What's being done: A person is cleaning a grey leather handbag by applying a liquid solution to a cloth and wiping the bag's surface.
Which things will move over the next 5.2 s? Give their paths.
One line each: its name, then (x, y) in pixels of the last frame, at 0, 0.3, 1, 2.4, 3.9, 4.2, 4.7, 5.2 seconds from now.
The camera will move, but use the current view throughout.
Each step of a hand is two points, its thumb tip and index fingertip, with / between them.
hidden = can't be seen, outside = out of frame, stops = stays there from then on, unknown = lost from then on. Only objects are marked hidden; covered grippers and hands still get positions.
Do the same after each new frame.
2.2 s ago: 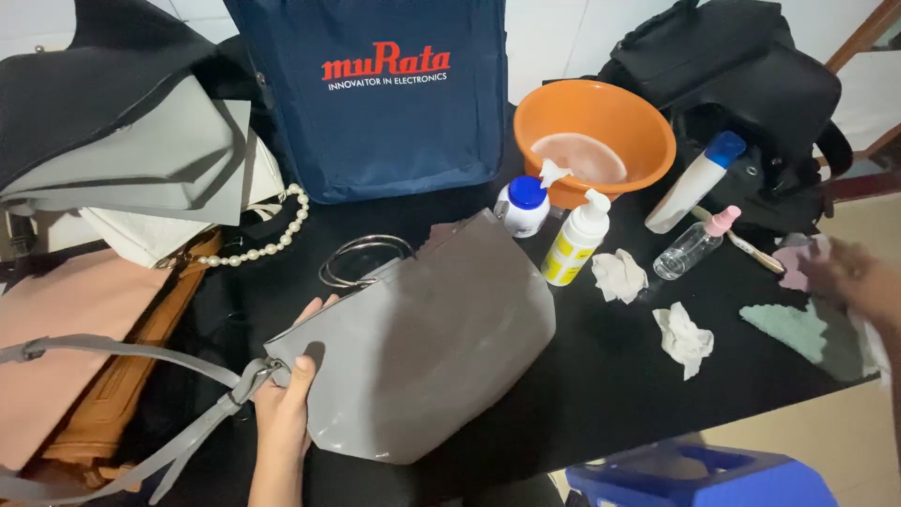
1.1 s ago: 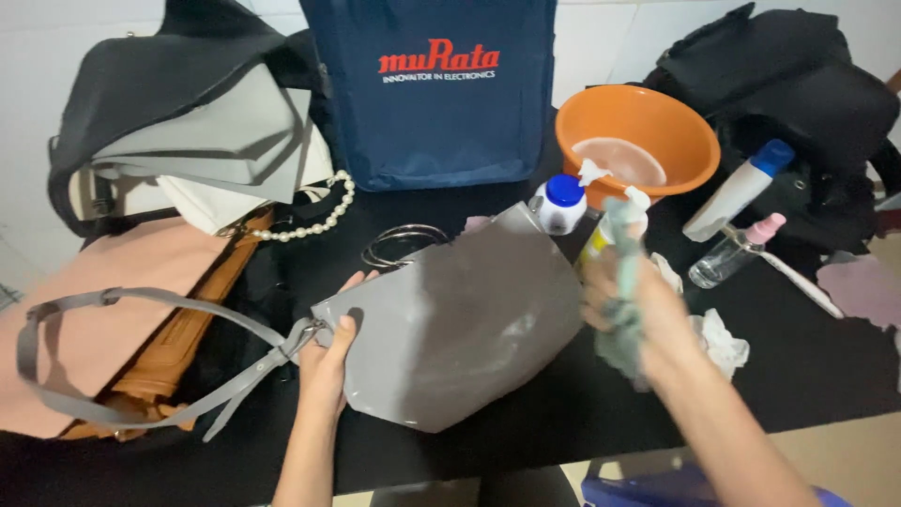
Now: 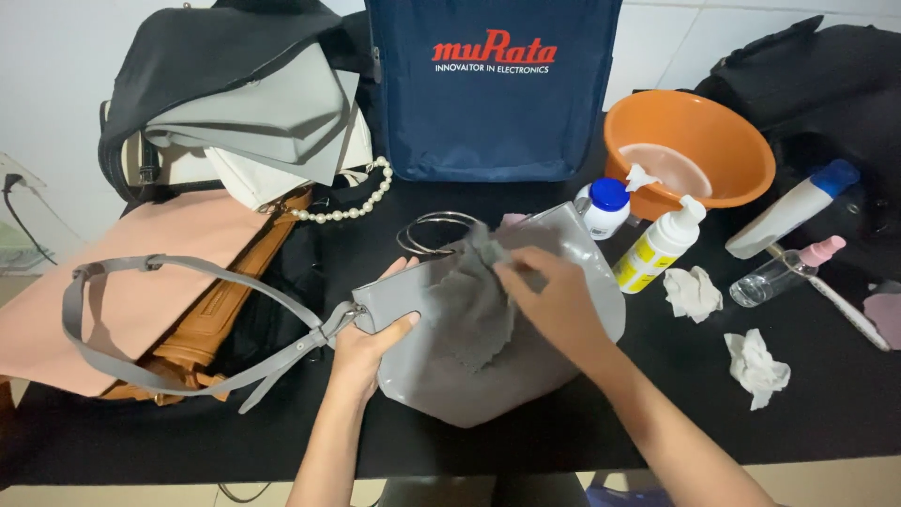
green cloth: (474, 299) (453, 314) (388, 301) (551, 245) (550, 357) (529, 259) (430, 290) (461, 283)
left hand: (423, 317)/(404, 263) (419, 316)/(400, 262) (331, 289)/(374, 289) (331, 315)/(401, 266) (328, 299)/(397, 270) (415, 323)/(394, 266) (416, 316)/(409, 283) (421, 329)/(409, 281)
right hand: (492, 270)/(502, 255) (475, 370)/(460, 346) (389, 344)/(356, 303) (565, 242)/(556, 231) (584, 400)/(540, 381) (536, 283)/(533, 245) (430, 335)/(420, 305) (471, 319)/(449, 287)

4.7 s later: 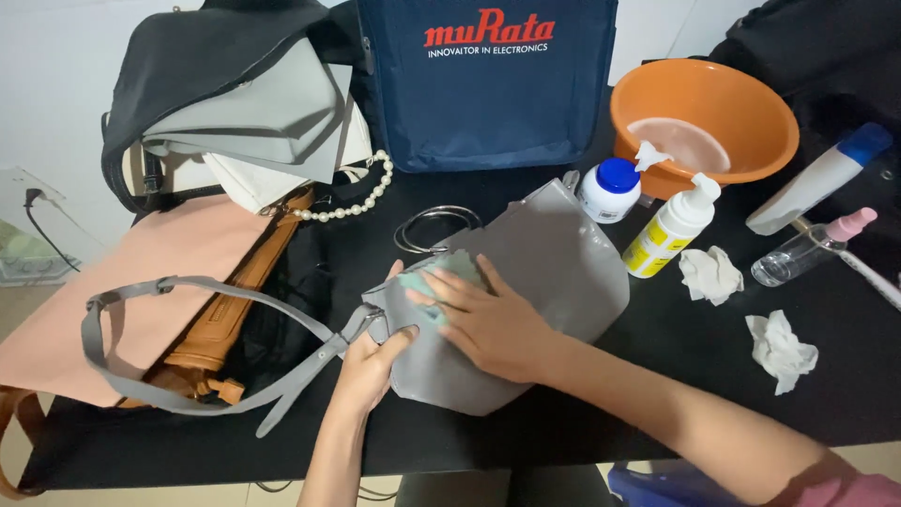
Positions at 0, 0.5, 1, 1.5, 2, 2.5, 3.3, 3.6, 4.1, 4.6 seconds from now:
grey leather handbag: (504, 299) (502, 299) (496, 310) (504, 301) (499, 306) (503, 304) (495, 312) (510, 301) (493, 313) (496, 314)
green cloth: (439, 284) (469, 276) (536, 199) (460, 331) (578, 290) (499, 314) (579, 274) (436, 382) (596, 258) (575, 221)
left hand: (423, 315)/(414, 281) (427, 328)/(414, 279) (415, 334)/(404, 270) stops
right hand: (438, 333)/(427, 302) (480, 314)/(456, 282) (547, 230)/(550, 179) (481, 383)/(437, 351) (608, 330)/(566, 305) (487, 377)/(489, 369) (549, 326)/(554, 268) (436, 485)/(417, 402) (571, 306)/(584, 255) (536, 272)/(571, 234)

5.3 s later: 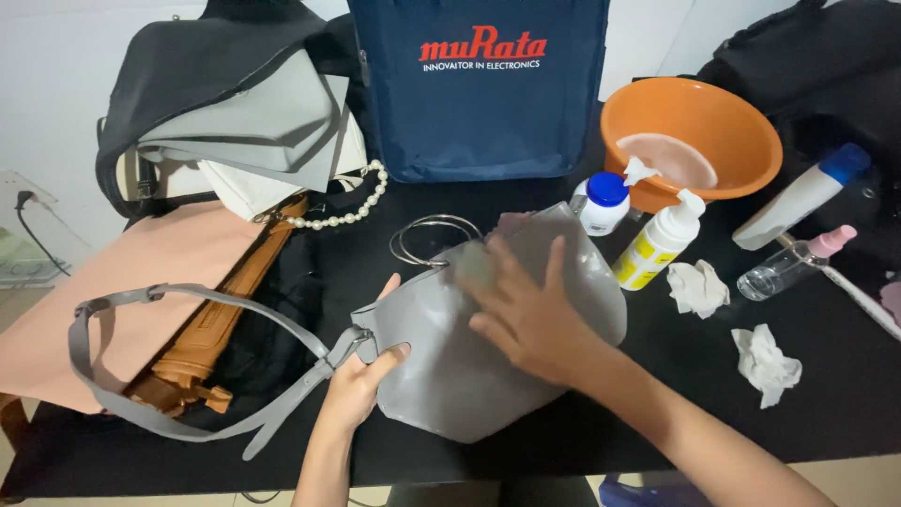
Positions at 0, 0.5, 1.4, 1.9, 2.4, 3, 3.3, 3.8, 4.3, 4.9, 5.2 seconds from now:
green cloth: (473, 268) (477, 279) (443, 284) (415, 415) (381, 363) (396, 305) (419, 424) (437, 330) (550, 346) (532, 389) (558, 298)
left hand: (405, 344)/(393, 281) (404, 344)/(392, 281) (395, 349)/(395, 291) (335, 341)/(389, 284) (318, 344)/(376, 278) (384, 318)/(398, 300) (366, 336)/(389, 289) (405, 341)/(392, 284) (403, 342)/(393, 283) (407, 346)/(399, 289) (409, 344)/(402, 286)
right hand: (474, 319)/(452, 275) (459, 345)/(441, 288) (403, 368)/(415, 293) (448, 427)/(416, 435) (389, 465)/(363, 382) (403, 389)/(376, 326) (461, 493)/(414, 455) (458, 391)/(433, 353) (615, 337)/(553, 364) (568, 448)/(540, 414) (550, 347)/(544, 315)

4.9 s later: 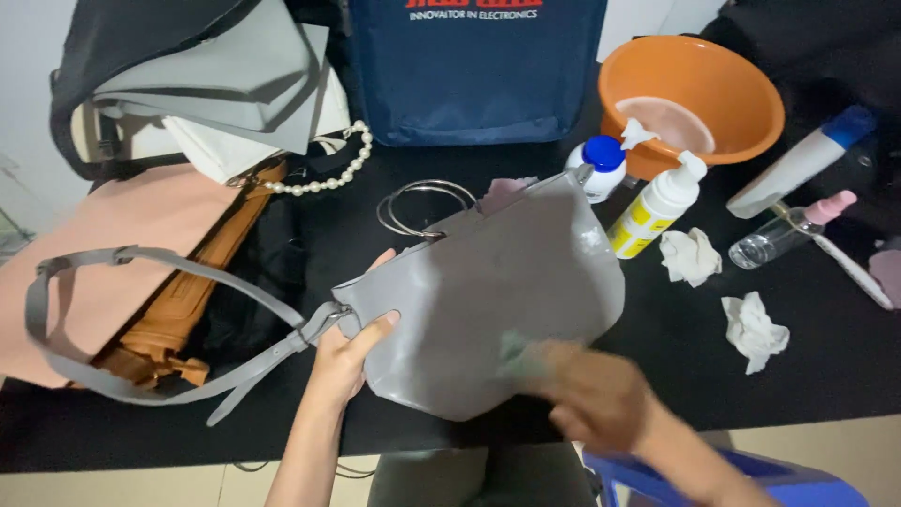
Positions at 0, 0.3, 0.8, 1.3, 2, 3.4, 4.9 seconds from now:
green cloth: (524, 358) (552, 265) (570, 303) (497, 339) (410, 340) (501, 217) (486, 302)
left hand: (395, 314)/(386, 255) (397, 312)/(389, 253) (402, 317)/(400, 266) (396, 313)/(388, 254) (323, 312)/(386, 255) (403, 313)/(392, 254) (358, 306)/(385, 256)
right hand: (559, 416)/(532, 383) (542, 316)/(537, 283) (575, 350)/(572, 318) (499, 415)/(491, 362) (391, 468)/(388, 363) (486, 282)/(485, 229) (537, 295)/(484, 297)

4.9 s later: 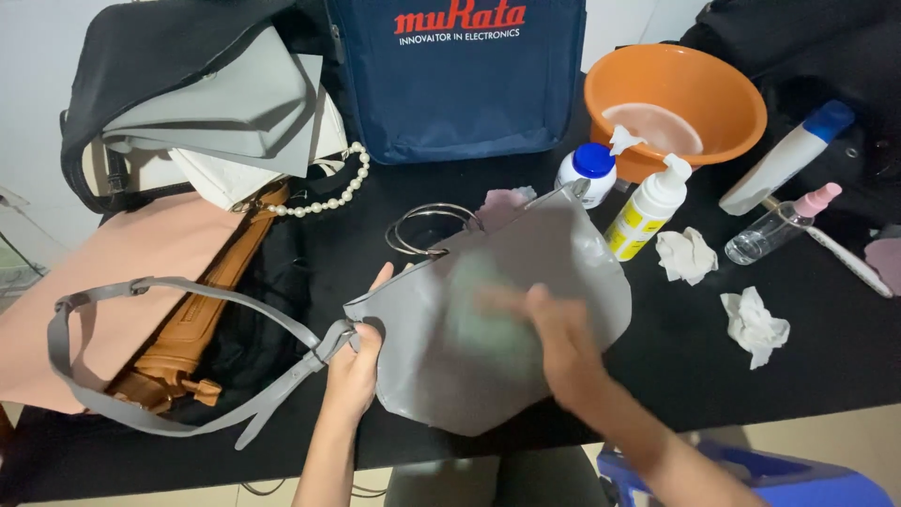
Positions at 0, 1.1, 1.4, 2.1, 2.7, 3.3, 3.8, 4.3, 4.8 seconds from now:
green cloth: (484, 310) (393, 306) (448, 409) (382, 319) (552, 400) (435, 362) (604, 270) (502, 300) (451, 262)
left hand: (362, 319)/(386, 271) (336, 319)/(377, 275) (329, 324)/(375, 270) (328, 309)/(375, 278) (333, 320)/(385, 279) (401, 328)/(389, 272) (404, 331)/(392, 274) (368, 329)/(390, 278) (352, 332)/(392, 276)
right hand: (533, 300)/(482, 305) (401, 412)/(374, 344) (487, 382)/(465, 427) (416, 408)/(369, 361) (602, 359)/(582, 421) (430, 448)/(416, 381) (584, 322)/(587, 264) (484, 370)/(482, 301) (416, 343)/(428, 250)

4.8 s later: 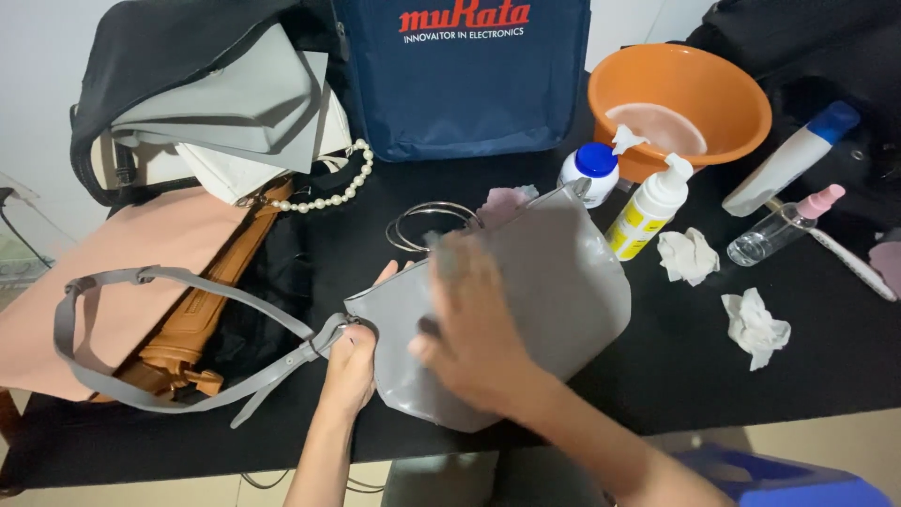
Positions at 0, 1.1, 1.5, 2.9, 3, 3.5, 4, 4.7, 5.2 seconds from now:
green cloth: (450, 256) (469, 311) (588, 264) (509, 278) (501, 248) (366, 291) (389, 359) (380, 274) (445, 365)
left hand: (351, 324)/(392, 271) (398, 319)/(387, 269) (401, 321)/(390, 270) (340, 323)/(390, 270) (332, 324)/(394, 269) (321, 320)/(369, 307) (299, 315)/(389, 267) (307, 321)/(357, 305) (346, 309)/(385, 265)
right hand: (415, 336)/(428, 244) (451, 409)/(447, 336) (558, 307)/(565, 267) (490, 340)/(489, 276) (461, 311)/(486, 243) (346, 394)/(334, 304) (417, 441)/(363, 398) (416, 334)/(369, 302) (480, 378)/(448, 413)

